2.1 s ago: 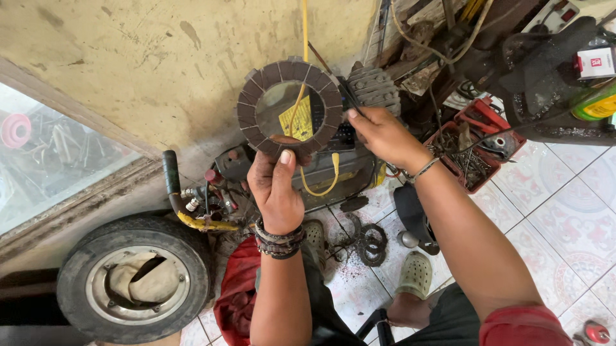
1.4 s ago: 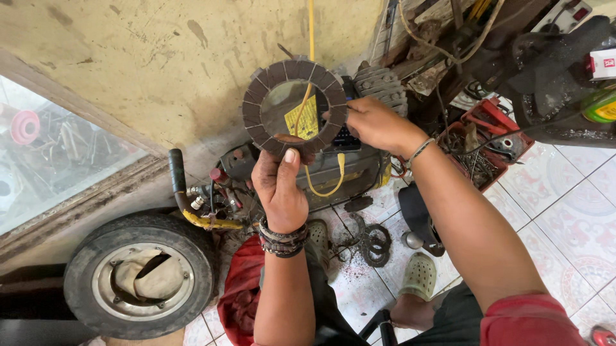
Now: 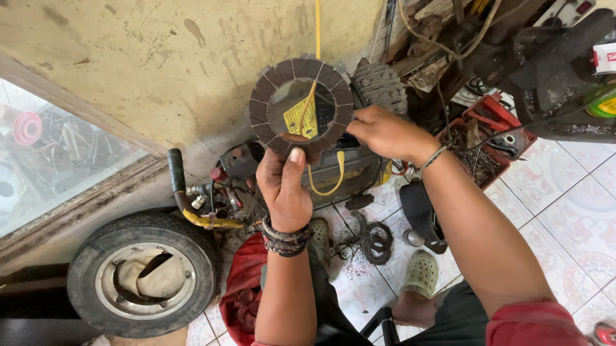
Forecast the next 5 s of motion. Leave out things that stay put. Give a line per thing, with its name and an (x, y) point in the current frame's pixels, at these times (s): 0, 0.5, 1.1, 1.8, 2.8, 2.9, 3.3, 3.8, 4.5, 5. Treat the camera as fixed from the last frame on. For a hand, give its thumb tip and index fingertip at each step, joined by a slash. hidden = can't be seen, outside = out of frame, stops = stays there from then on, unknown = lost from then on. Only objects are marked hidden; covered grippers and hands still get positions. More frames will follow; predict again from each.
brown ring-shaped clutch plate: (301, 108) (304, 109) (316, 109) (314, 109) (313, 109) (312, 110) (311, 109) (303, 109) (307, 108) (309, 108)
thin rusty metal blade: (320, 95) (334, 88) (336, 94) (340, 98) (342, 96) (342, 96) (342, 89) (310, 86) (341, 81) (338, 99)
left hand: (295, 153)/(310, 150) (297, 155)/(313, 150) (310, 157)/(324, 151) (307, 159)/(321, 152) (307, 157)/(321, 151) (306, 158)/(320, 151) (305, 157)/(320, 153) (298, 156)/(312, 149) (303, 158)/(318, 152) (302, 156)/(317, 150)
right hand: (345, 115)/(359, 141) (362, 107)/(372, 139) (361, 125)/(374, 152) (357, 117)/(347, 135) (369, 118)/(385, 145) (369, 117)/(386, 145) (368, 115)/(383, 144) (331, 109)/(327, 117) (371, 108)/(384, 138) (364, 120)/(381, 150)

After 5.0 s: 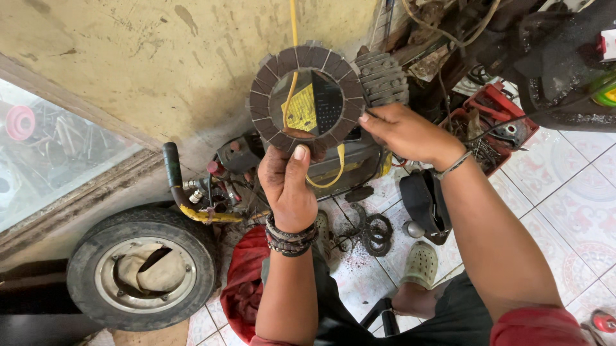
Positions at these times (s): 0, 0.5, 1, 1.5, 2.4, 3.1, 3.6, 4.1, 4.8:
brown ring-shaped clutch plate: (307, 98) (305, 99) (307, 98) (305, 98) (313, 99) (313, 101) (323, 102) (315, 102) (315, 101)
thin rusty metal blade: (337, 88) (347, 68) (337, 80) (319, 82) (346, 90) (321, 80) (331, 96) (304, 86) (326, 102)
right hand: (364, 110)/(382, 141) (370, 98)/(387, 132) (367, 103)/(376, 133) (344, 102)/(350, 134) (374, 114)/(382, 141) (345, 100)/(334, 111) (358, 117)/(346, 131) (332, 103)/(323, 109) (359, 129)/(383, 150)

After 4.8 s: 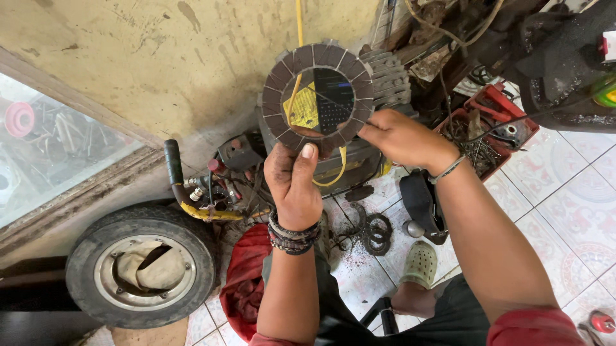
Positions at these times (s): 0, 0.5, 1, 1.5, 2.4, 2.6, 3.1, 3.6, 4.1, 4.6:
thin rusty metal blade: (328, 100) (346, 88) (331, 78) (327, 78) (328, 82) (333, 82) (328, 94) (307, 92) (326, 74) (346, 63)
left hand: (305, 146)/(321, 138) (307, 146)/(323, 140) (309, 142)/(325, 135) (308, 144)/(322, 137) (309, 142)/(323, 134) (306, 145)/(320, 138) (305, 144)/(318, 132) (301, 142)/(315, 133) (300, 153)/(310, 148) (305, 147)/(317, 136)
right hand: (361, 127)/(385, 148) (376, 106)/(386, 136) (364, 109)/(365, 144) (354, 106)/(343, 118) (361, 111)/(372, 140) (371, 117)/(383, 141) (357, 116)/(368, 137) (327, 108)/(319, 113) (349, 100)/(341, 110) (370, 91)/(372, 120)

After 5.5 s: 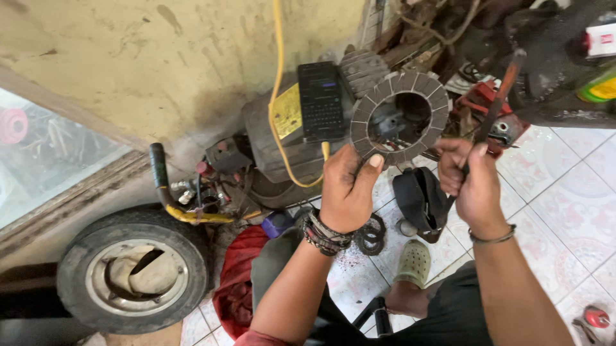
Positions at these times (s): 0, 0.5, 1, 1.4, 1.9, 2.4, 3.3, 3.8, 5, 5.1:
brown ring-shaped clutch plate: (399, 117) (422, 128) (441, 126) (439, 122) (441, 119) (447, 126) (448, 128) (426, 118) (429, 120) (451, 130)
thin rusty metal blade: (492, 115) (460, 167) (442, 159) (430, 159) (424, 157) (428, 161) (427, 160) (413, 160) (423, 169) (428, 167)
left hand: (375, 155)/(377, 173) (403, 160)/(407, 164) (418, 156)/(424, 162) (417, 152)/(425, 158) (420, 152)/(424, 160) (427, 156)/(429, 168) (424, 160)/(431, 168) (409, 153)/(417, 160) (407, 156)/(418, 159) (424, 162)/(435, 162)
right hand: (482, 144)/(434, 151) (469, 191)/(424, 188) (462, 185)/(430, 205) (452, 184)/(419, 197) (451, 187)/(416, 198) (450, 184)/(415, 197) (445, 183)/(414, 208) (442, 186)/(411, 199) stops

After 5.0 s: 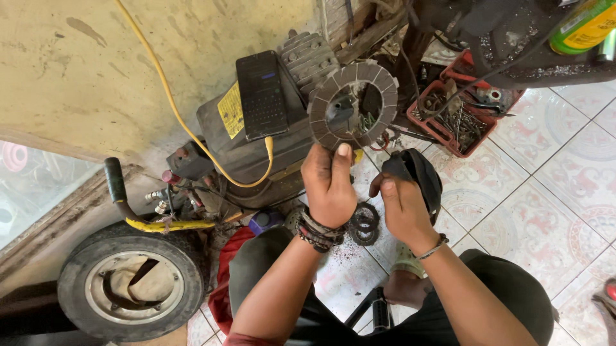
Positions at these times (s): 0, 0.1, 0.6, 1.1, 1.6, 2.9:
brown ring-shaped clutch plate: (353, 107) (376, 115) (328, 98) (392, 128) (389, 120) (360, 105)
thin rusty metal blade: (372, 159) (375, 157) (407, 145) (402, 159) (398, 155) (379, 155)
left hand: (336, 147)/(350, 149) (353, 152)/(366, 151) (312, 143)/(327, 132) (357, 151)/(371, 143) (360, 148)/(373, 143) (349, 143)/(358, 146)
right hand: (390, 175)/(368, 194) (388, 174)/(366, 194) (426, 175)/(402, 195) (415, 179)/(393, 191) (410, 174)/(387, 189) (397, 172)/(374, 194)

